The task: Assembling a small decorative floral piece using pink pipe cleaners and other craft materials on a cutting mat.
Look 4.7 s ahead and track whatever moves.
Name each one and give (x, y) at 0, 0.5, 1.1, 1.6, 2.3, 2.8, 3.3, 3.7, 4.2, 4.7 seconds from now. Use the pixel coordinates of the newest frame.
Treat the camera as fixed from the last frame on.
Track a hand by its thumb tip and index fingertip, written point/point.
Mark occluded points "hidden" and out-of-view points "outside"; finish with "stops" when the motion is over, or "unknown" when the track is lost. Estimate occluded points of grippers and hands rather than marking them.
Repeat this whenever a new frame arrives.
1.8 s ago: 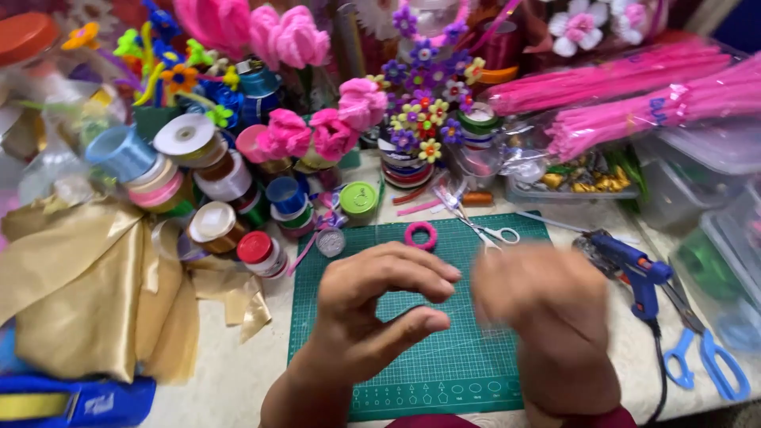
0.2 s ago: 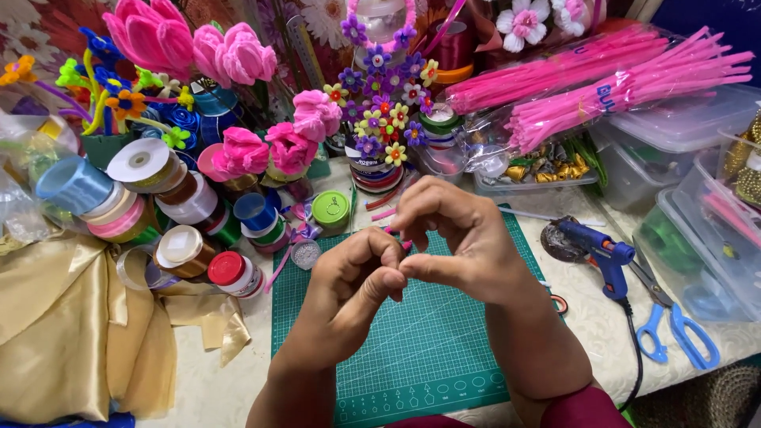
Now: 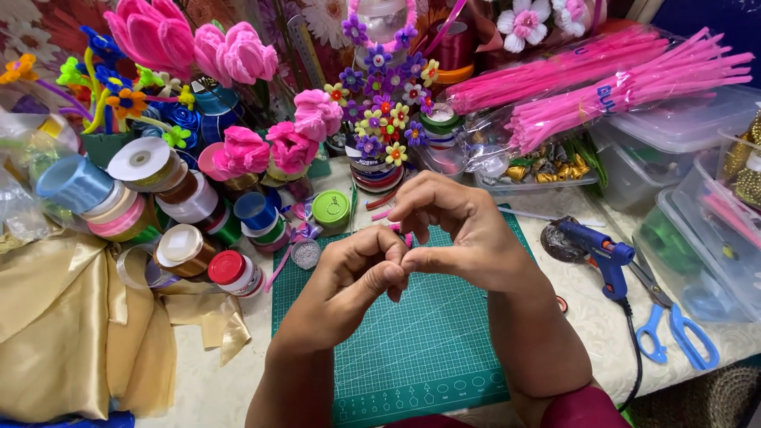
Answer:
left hand: (401, 265)/(399, 272) (390, 228)/(386, 233) (390, 213)/(393, 227) (374, 200)/(385, 209) (383, 201)/(389, 211) (385, 198)/(391, 208) (372, 195)/(393, 192) (371, 196)/(391, 185) (374, 198)/(393, 190) (383, 208)/(399, 212)
right hand: (404, 260)/(393, 219) (388, 218)/(392, 193) (391, 212)/(385, 185) (406, 184)/(399, 184) (388, 203)/(381, 201) (392, 192)/(384, 203) (403, 175)/(398, 201) (396, 182)/(386, 188) (397, 187)/(385, 195) (399, 205)/(391, 216)

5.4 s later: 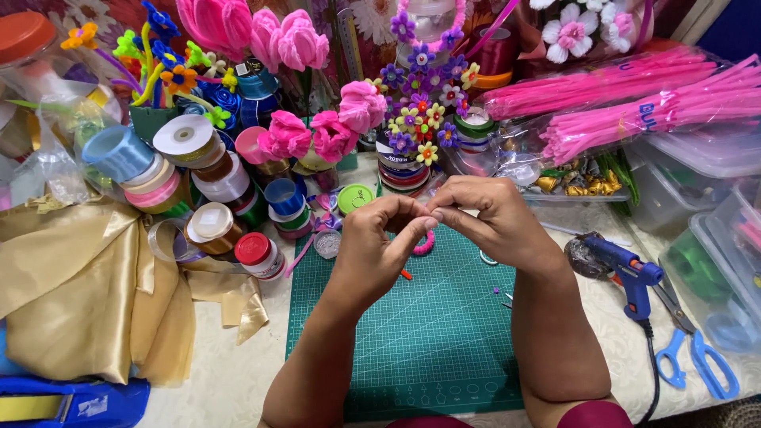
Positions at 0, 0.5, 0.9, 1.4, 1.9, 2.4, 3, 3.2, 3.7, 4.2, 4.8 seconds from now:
left hand: (430, 218)/(432, 217) (444, 225)/(440, 235) (440, 222)/(436, 234) (452, 219)/(459, 206) (484, 246)/(484, 223) (475, 242)/(476, 224) (469, 240)/(473, 226) (467, 240)/(473, 226) (473, 249)/(473, 231) (460, 248)/(461, 233) (454, 234)/(452, 221)
right hand: (431, 209)/(419, 216) (430, 230)/(430, 186) (431, 231)/(421, 188) (463, 218)/(407, 168) (455, 233)/(378, 185) (468, 243)/(386, 183) (468, 240)/(385, 183) (471, 241)/(384, 185) (461, 250)/(382, 188) (447, 250)/(380, 188) (450, 236)/(387, 176)

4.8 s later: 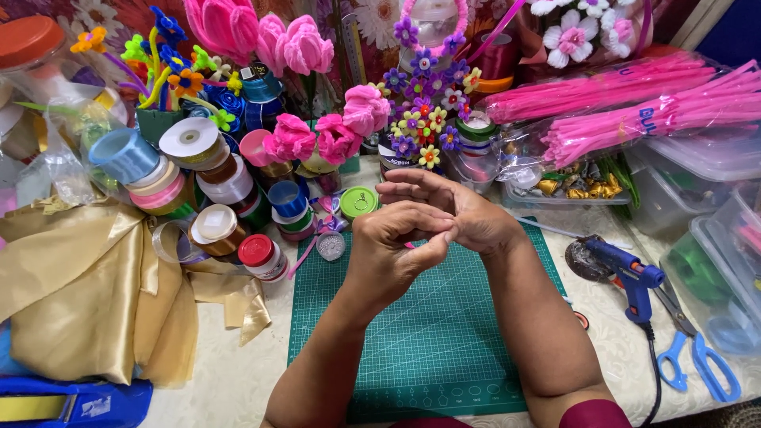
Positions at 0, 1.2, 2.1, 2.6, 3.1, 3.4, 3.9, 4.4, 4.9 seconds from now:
left hand: (455, 235)/(453, 221) (455, 231)/(455, 219) (438, 223)/(441, 216) (432, 213)/(434, 211) (431, 214)/(436, 213) (432, 217)/(436, 217) (431, 217)/(437, 218) (430, 215)/(436, 219) (427, 211)/(440, 212)
right hand: (452, 237)/(389, 178) (455, 231)/(393, 173) (440, 227)/(383, 179) (434, 212)/(388, 177) (431, 213)/(389, 175) (432, 215)/(389, 175) (433, 217)/(389, 175) stops

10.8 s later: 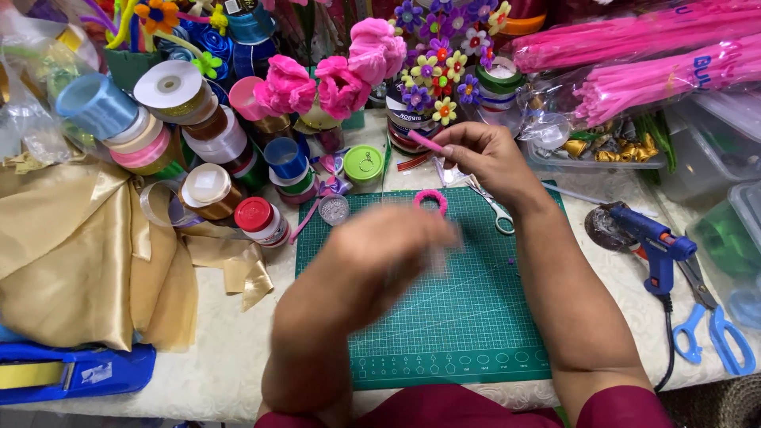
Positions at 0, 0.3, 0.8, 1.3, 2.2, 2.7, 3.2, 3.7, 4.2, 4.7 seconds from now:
short pink pipe cleaner piece: (426, 141) (425, 146) (422, 158) (319, 161) (208, 171) (448, 136) (402, 181) (400, 189) stops
short pink pipe cleaner piece: (304, 221) (304, 221) hidden hidden (279, 282) hidden (450, 185) (453, 194) stops
short red-orange pipe cleaner piece: (408, 238) (408, 238) (408, 238) (408, 238) (408, 238) (408, 238) (408, 238) (413, 242) (420, 221) (439, 163)
left hand: (431, 284)/(449, 265) (425, 179)/(422, 158) (384, 181)/(389, 166) (353, 201)/(359, 186) (261, 201)/(251, 188) (426, 164)/(427, 148) (381, 194)/(387, 188) (398, 231)/(401, 225) (396, 225)/(402, 222) (431, 184)/(438, 169)
right hand: (440, 151)/(433, 144) (424, 173)/(417, 161) (458, 168)/(453, 164) (400, 159)/(389, 158) (291, 256)/(294, 254) (549, 124)/(552, 127) (461, 174)/(457, 172) (456, 160)/(452, 153) (456, 156)/(455, 157) (455, 152)/(455, 156)

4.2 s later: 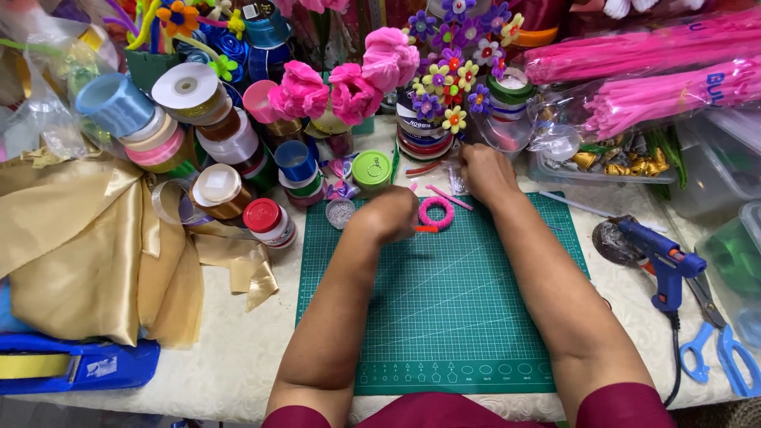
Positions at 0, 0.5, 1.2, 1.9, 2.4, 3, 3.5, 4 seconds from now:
short red-orange pipe cleaner piece: (426, 228) (448, 172) (433, 139) (465, 170) (466, 174) (462, 176) (458, 172) (461, 169)
short red-orange pipe cleaner piece: hidden hidden (464, 124) (466, 160) (472, 168) (470, 170) (469, 166) (469, 162)
left hand: (402, 231)/(407, 228) (439, 192)/(446, 177) (439, 157)/(439, 143) (453, 187)/(458, 169) (456, 192)/(464, 182) (456, 186)/(463, 185) (455, 182)/(460, 183) (456, 178)/(463, 178)
right hand: (463, 165)/(463, 166) (463, 160)/(462, 165) (466, 135)/(464, 124) (461, 183)/(466, 157) (463, 188)/(461, 166) (462, 192)/(458, 172) (458, 188)/(455, 167) (459, 180)/(455, 164)

